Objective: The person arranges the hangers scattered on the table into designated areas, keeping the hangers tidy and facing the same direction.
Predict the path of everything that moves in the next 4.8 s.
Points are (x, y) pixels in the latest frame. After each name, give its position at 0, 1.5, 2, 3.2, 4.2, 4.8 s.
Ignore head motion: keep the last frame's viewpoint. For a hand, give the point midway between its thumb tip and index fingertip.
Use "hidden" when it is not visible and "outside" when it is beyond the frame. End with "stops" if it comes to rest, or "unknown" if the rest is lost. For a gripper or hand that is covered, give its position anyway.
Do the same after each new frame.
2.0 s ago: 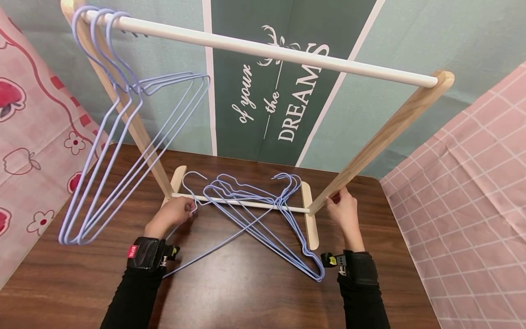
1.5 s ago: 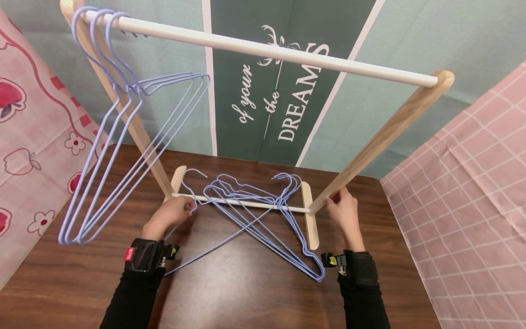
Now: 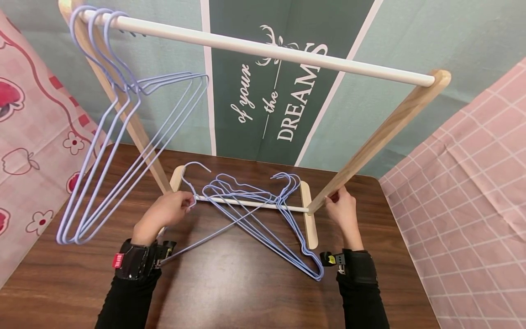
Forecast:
light purple wire hanger: (205, 218) (203, 202) (201, 199) (197, 191) (187, 181) (183, 177)
left hand: (191, 209) (190, 201) (190, 198) (184, 191) (175, 181) (171, 177)

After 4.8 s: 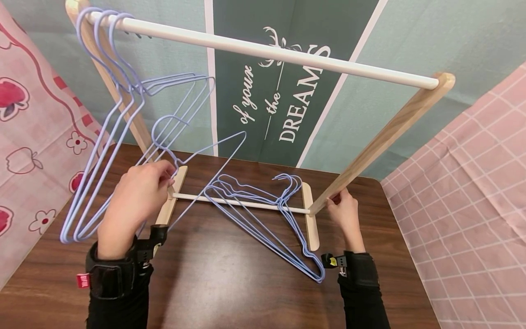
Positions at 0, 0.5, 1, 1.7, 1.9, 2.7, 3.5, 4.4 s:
light purple wire hanger: (186, 177) (182, 175) (181, 172) (177, 167) (175, 164) (169, 154) (166, 142) (161, 128)
left hand: (174, 178) (170, 175) (169, 172) (165, 166) (164, 163) (159, 154) (156, 138) (147, 123)

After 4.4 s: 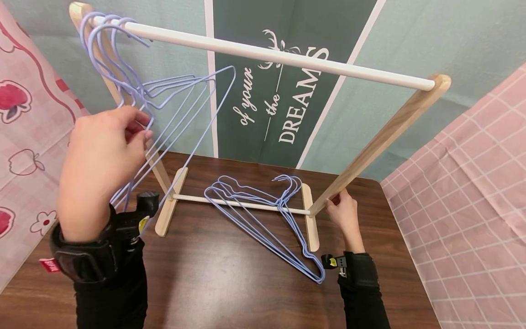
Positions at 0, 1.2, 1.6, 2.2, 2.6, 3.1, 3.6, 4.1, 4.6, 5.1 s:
light purple wire hanger: (162, 130) (158, 116) (160, 125) (160, 130) (159, 132) (159, 135) stops
left hand: (148, 124) (148, 106) (154, 110) (154, 112) (152, 112) (147, 113) (150, 117) (167, 134) (188, 158) (203, 181)

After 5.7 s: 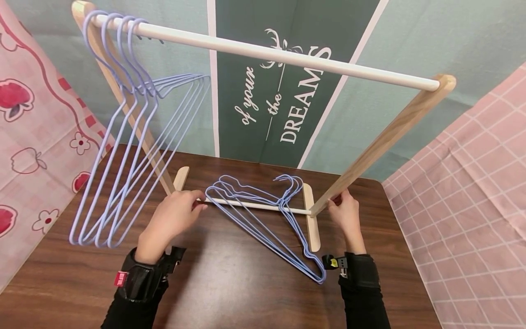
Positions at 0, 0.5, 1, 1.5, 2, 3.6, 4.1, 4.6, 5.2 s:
left hand: (207, 204) (185, 205) (167, 194) (166, 180) (166, 175) (167, 174) unknown
right hand: (338, 199) (339, 199) (339, 198) (339, 198) (339, 198) (339, 197) (339, 197) (337, 204) (333, 209)

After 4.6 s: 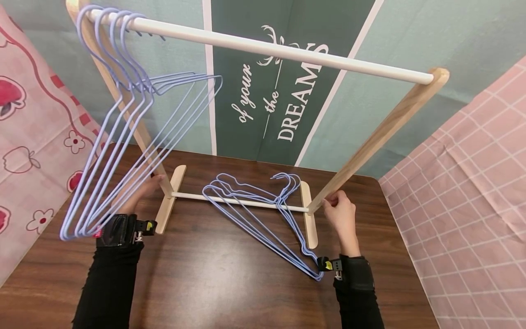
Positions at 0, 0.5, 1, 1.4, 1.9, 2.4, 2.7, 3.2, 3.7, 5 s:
right hand: (334, 202) (330, 207) (320, 213) (311, 215) (306, 216) (300, 214) (298, 214) (294, 214) (292, 215) (291, 217)

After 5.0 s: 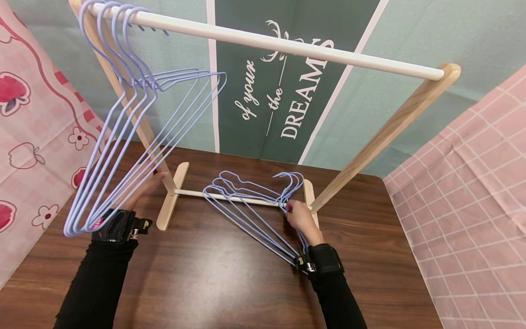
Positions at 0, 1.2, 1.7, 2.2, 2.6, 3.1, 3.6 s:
right hand: (294, 216) (294, 215) (296, 216) (299, 218) (303, 219) stops

